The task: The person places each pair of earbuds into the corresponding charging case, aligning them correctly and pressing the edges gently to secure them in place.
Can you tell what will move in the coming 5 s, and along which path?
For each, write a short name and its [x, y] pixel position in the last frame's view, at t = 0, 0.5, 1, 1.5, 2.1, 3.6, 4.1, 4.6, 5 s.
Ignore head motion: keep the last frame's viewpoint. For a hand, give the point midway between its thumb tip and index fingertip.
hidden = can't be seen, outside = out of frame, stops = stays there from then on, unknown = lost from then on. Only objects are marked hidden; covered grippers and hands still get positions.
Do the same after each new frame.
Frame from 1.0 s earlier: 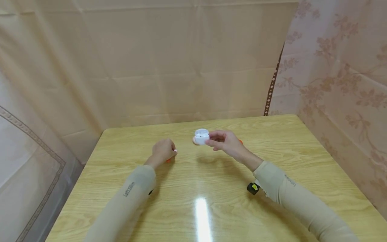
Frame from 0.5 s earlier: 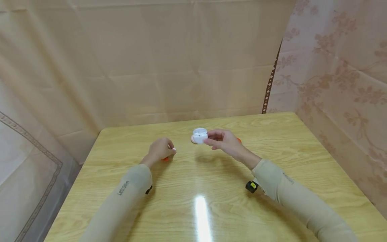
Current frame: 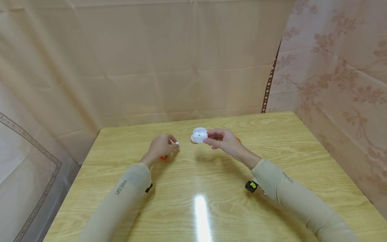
white earbud: [177, 143] [179, 138] [181, 134] [183, 132] [188, 129] [201, 129] [201, 130] [201, 132] hidden
left hand: [178, 145] [181, 139] [183, 136] [185, 134] [191, 131] [202, 131] stops

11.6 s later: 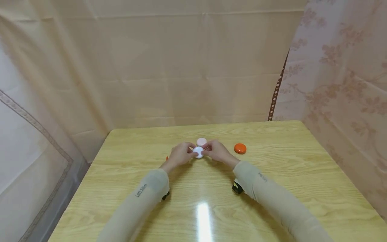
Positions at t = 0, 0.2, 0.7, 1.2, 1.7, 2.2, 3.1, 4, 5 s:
left hand: [198, 151] [198, 151] [197, 151] [196, 152] [196, 152] [197, 151] [197, 146] [224, 156] [229, 155]
right hand: [202, 151] [202, 151] [201, 150] [200, 151] [201, 150] [201, 150] [219, 144] [246, 145] [237, 148]

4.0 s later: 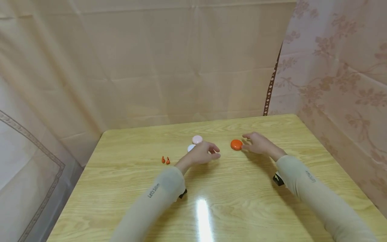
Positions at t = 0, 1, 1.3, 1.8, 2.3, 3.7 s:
orange charging case: [236, 145] [232, 146] [231, 146] [228, 149] [225, 149] [203, 149]
left hand: [220, 154] [226, 153] [226, 153] [223, 152] [220, 148] [200, 146]
right hand: [242, 141] [233, 145] [232, 147] [229, 150] [226, 149] [204, 150]

